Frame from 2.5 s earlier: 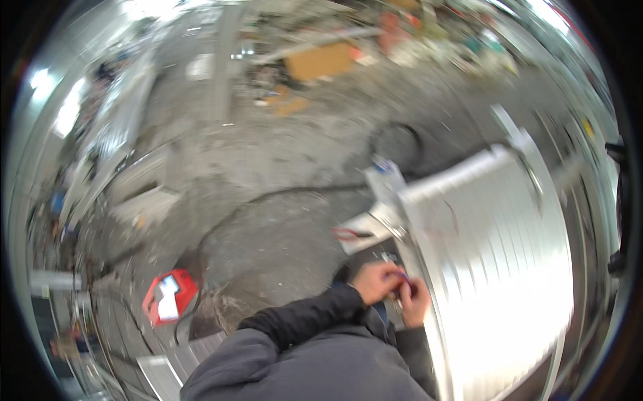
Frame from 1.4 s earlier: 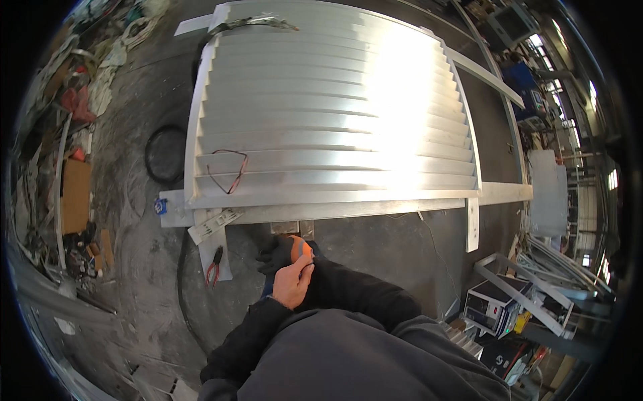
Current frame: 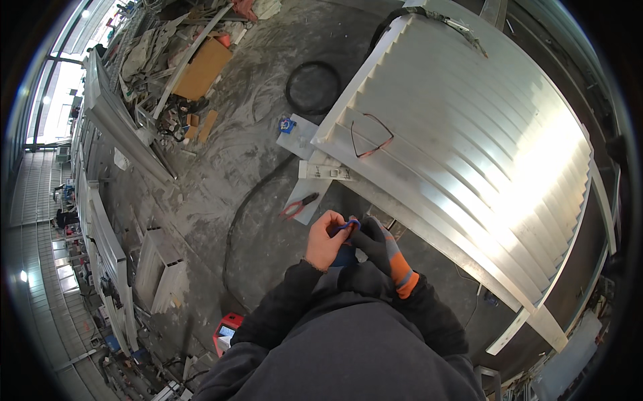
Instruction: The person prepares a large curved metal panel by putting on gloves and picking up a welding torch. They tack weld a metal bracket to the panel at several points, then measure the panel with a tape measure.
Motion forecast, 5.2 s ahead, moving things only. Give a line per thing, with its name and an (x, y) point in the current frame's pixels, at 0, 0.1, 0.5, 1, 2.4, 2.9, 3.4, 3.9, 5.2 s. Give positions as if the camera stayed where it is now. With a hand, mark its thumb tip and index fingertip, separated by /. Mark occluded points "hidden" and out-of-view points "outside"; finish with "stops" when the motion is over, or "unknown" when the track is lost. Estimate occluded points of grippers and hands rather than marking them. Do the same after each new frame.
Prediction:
red-framed glasses: (373, 138) (373, 138) (373, 138) (373, 138) (382, 140) (353, 120) (200, 27) hidden hidden
flat metal jig with handwritten marks: (325, 171) (325, 171) (325, 171) (325, 171) (325, 171) (325, 171) (325, 171) (325, 171) (332, 150)
left hand: (346, 229)/(345, 224) (349, 233)/(343, 230) (347, 241)/(347, 238) (350, 243)/(349, 230) (214, 188)/(222, 187) (233, 114)/(243, 107) (216, 36)/(218, 40) (176, 13)/(189, 21) (309, 131)/(330, 132)
right hand: (355, 232)/(355, 235) (355, 233)/(357, 235) (362, 234)/(368, 230) (339, 240)/(341, 236) (377, 162)/(384, 156) (355, 149)/(356, 148) (180, 97)/(181, 97) (206, 150)/(225, 151) (333, 161)/(346, 166)

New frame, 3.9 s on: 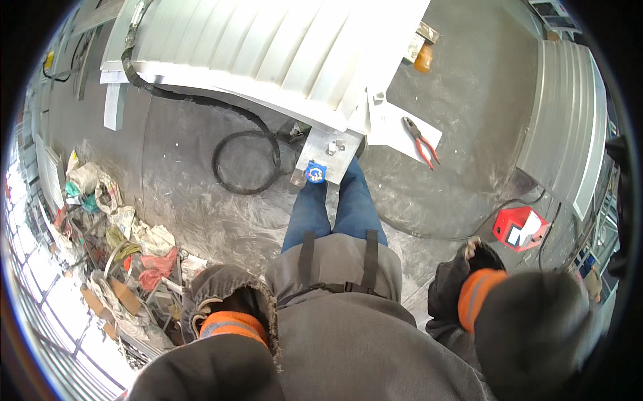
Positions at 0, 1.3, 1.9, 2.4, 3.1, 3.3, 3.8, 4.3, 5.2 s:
red-handled pliers: (420, 140) (420, 140) (419, 139) (409, 177) (343, 196) (340, 200) (333, 201) (338, 196) (340, 197)
flat metal jig with handwritten marks: (378, 103) (349, 105) (349, 99) stops
right hand: (543, 288)/(560, 242) (359, 105)/(363, 87) (417, 152)/(433, 140) (408, 184)/(401, 191) (338, 214)/(340, 214) (334, 221)/(339, 214) (331, 224)/(338, 214) (338, 220)/(344, 214) (347, 224)/(350, 213)

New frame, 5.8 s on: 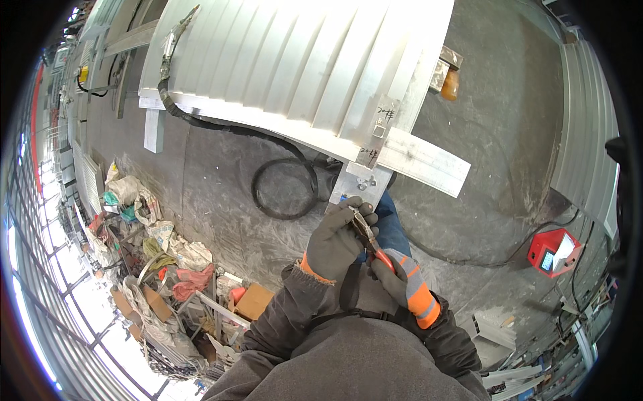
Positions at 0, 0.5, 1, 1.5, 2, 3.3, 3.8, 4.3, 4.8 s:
red-handled pliers: (373, 243) (363, 213) (262, 246) (213, 262) (196, 246) (213, 240) (295, 284) (443, 316) (473, 319)
welding torch with black cable: (171, 42) (171, 42) (171, 42) (171, 42) (200, 22) outside (304, 368) (343, 373) (405, 379)
small metal bracket: (352, 209) (353, 170) (250, 215) (197, 246) (185, 231) (224, 226) (354, 282) (473, 315) (498, 313)
left hand: (345, 211)/(358, 198) (359, 250)/(349, 219) (285, 268)/(264, 247) (226, 272)/(221, 264) (204, 243)/(201, 240) (210, 259)/(211, 248) (282, 298)/(292, 285) (414, 326)/(429, 317) (457, 331)/(465, 320)
right hand: (377, 264)/(373, 265) (371, 227)/(358, 240) (261, 257)/(265, 258) (188, 106)/(200, 90) (204, 37)/(214, 28) outside (297, 358)/(294, 354) (334, 364)/(331, 362) (391, 368)/(389, 368)

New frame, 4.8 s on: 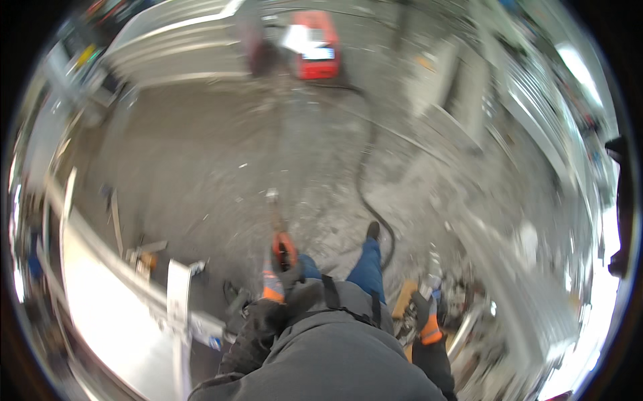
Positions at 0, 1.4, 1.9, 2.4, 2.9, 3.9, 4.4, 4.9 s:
red-handled pliers: (280, 234) (234, 399) (205, 393) (188, 373) (171, 324) (166, 335) (163, 335) (158, 328)
welding torch with black cable: (434, 273) (182, 276) (177, 281) (163, 269) (157, 278) stops
flat metal jig with handwritten marks: (171, 320) (171, 320) (171, 320) (171, 320) (172, 316) (154, 314) (172, 318) (172, 317)
small metal bracket: (272, 194) outside (188, 391) (172, 365) (157, 313) (155, 317) (154, 320) (149, 315)
left hand: (294, 256)/(286, 243) (241, 391)/(240, 396) (216, 387)/(211, 390) (199, 374)/(196, 374) (181, 329)/(179, 329) (173, 349)/(173, 342) (169, 346)/(170, 346) (163, 337)/(165, 339)
right hand: (416, 293)/(414, 296) (206, 284)/(210, 279) (198, 292)/(199, 286) (181, 282)/(180, 266) (191, 320)/(183, 308) (156, 314)/(158, 319) (179, 326)/(169, 304) (186, 321)/(169, 306)

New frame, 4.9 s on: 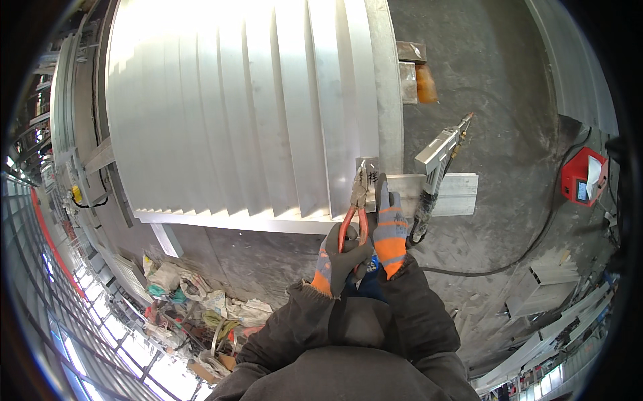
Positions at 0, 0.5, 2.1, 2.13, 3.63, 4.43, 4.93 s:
red-handled pliers: (357, 206) (367, 193) stops
welding torch with black cable: (439, 150) (439, 150) (433, 152) (432, 152) (438, 204) (422, 216) (422, 220)
small metal bracket: (364, 164) (372, 151) (375, 152) (375, 152) (373, 152) hidden hidden
left hand: (368, 244)/(355, 241) (356, 217)/(362, 227) (357, 214)/(361, 230) (358, 213)/(362, 230) (358, 214)/(365, 227) (369, 236)/(364, 231) (367, 235)/(361, 230)
right hand: (376, 217)/(386, 177) (373, 216)/(383, 180) (419, 183)/(439, 177) (419, 184)/(438, 178) (452, 246)/(413, 236) (417, 259)/(401, 252) (418, 264)/(401, 264)

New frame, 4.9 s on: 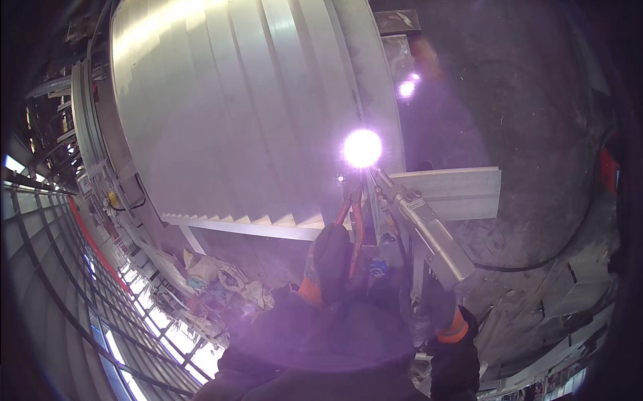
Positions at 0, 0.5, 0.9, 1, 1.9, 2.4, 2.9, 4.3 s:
red-handled pliers: (352, 204) (351, 202) (352, 203) (353, 203) (354, 204) (337, 225) (338, 189) (225, 175)
welding torch with black cable: (429, 229) (445, 225) (436, 221) (436, 221) (438, 230) (440, 232) (437, 227) (328, 232)
left hand: (356, 249)/(347, 244) (342, 230)/(353, 246) (344, 231)/(355, 246) (344, 231)/(355, 245) (357, 245)/(354, 250) (332, 248)/(334, 244) (366, 216)/(346, 220) (234, 189)/(227, 190)
right hand: (425, 279)/(406, 276) (457, 283)/(412, 275) (448, 279)/(406, 279) (445, 279)/(408, 277) (434, 282)/(410, 275) (452, 282)/(408, 279) (440, 283)/(405, 280) (310, 275)/(336, 248)

